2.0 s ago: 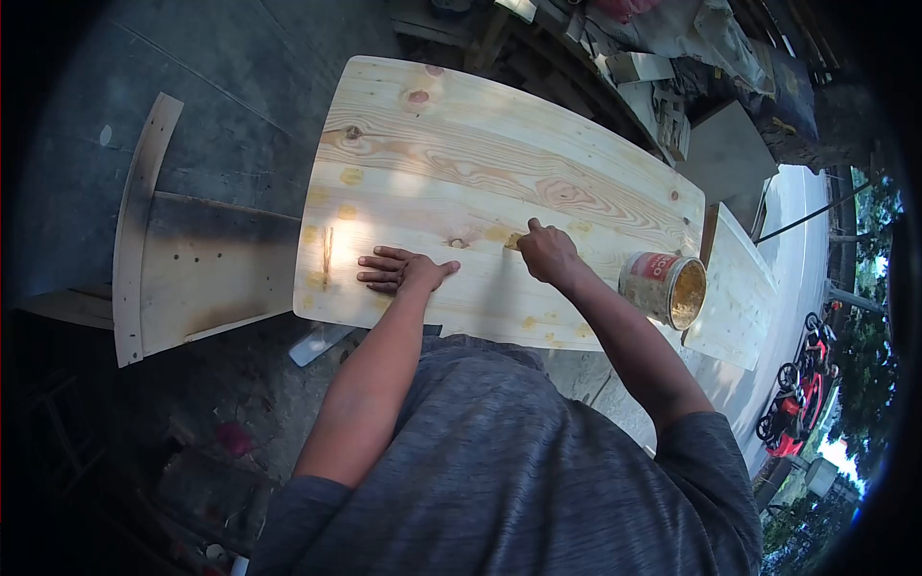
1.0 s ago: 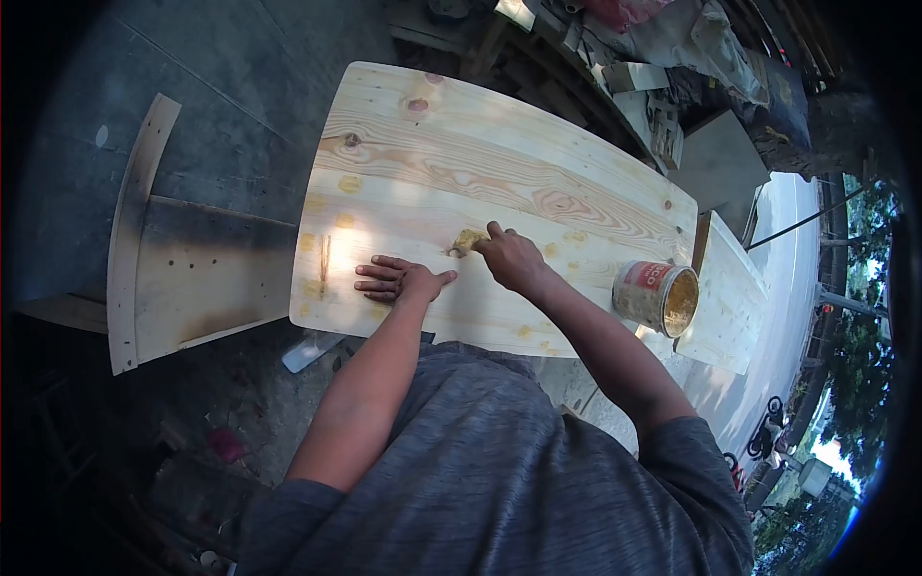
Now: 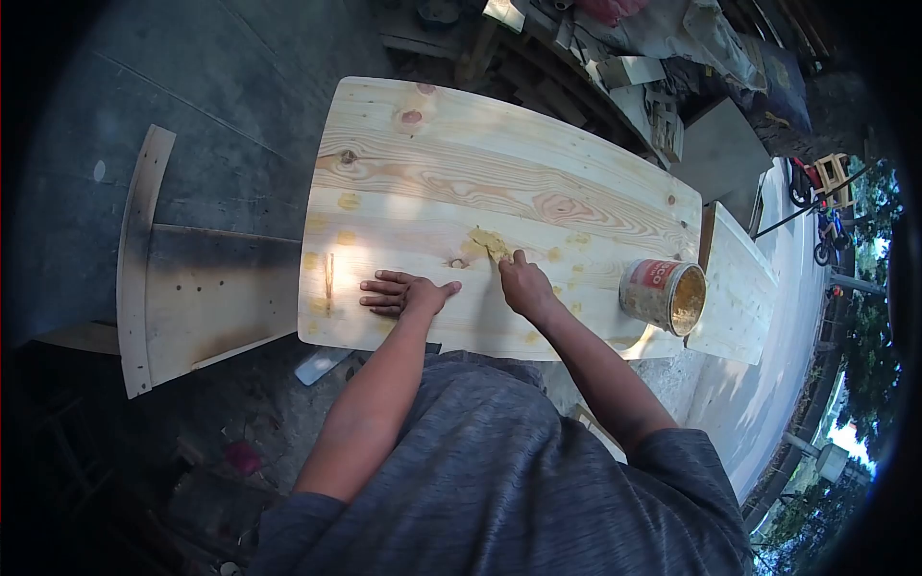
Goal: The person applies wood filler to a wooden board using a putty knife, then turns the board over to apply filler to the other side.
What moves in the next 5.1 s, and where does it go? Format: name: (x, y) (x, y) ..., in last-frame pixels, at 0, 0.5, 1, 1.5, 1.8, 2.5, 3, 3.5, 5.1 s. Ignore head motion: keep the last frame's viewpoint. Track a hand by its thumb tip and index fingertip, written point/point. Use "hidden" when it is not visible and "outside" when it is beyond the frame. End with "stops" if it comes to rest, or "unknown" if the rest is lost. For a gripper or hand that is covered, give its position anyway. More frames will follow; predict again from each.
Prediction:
putty knife with yellow filler on its blade: (498, 255) (488, 243) (489, 232) (535, 254) (520, 254) (506, 265) (554, 262) (536, 270) (500, 229)
right hand: (512, 278)/(505, 268) (505, 256)/(499, 253) (506, 241)/(503, 239) (551, 264)/(548, 264) (534, 280)/(528, 272) (514, 272)/(514, 272) (568, 277)/(562, 270) (543, 287)/(543, 278) (505, 248)/(506, 234)

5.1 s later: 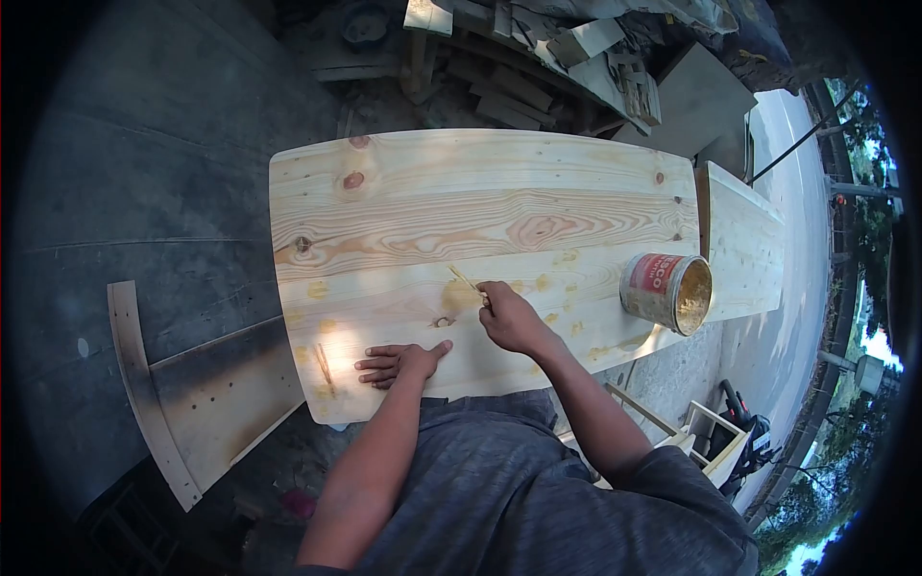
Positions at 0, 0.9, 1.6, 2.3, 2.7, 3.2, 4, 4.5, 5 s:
putty knife with yellow filler on its blade: (474, 287) (585, 252) (547, 158) (547, 153) (565, 153) (560, 141) (570, 161) (572, 175) (568, 180)
left hand: (446, 344)/(367, 353) (341, 289)/(354, 331) (337, 293)/(359, 320) (333, 304)/(356, 317) (333, 313)/(354, 316) (333, 311)/(350, 306) (335, 320)/(343, 303) (341, 323)/(343, 300) (346, 330)/(341, 306)
right hand: (484, 308)/(482, 289) (586, 265)/(586, 247) (566, 178)/(560, 174) (576, 170)/(565, 165) (579, 170)/(570, 158) (577, 166)/(571, 159) (590, 191)/(583, 184) (590, 195)/(584, 189) (587, 202)/(583, 197)

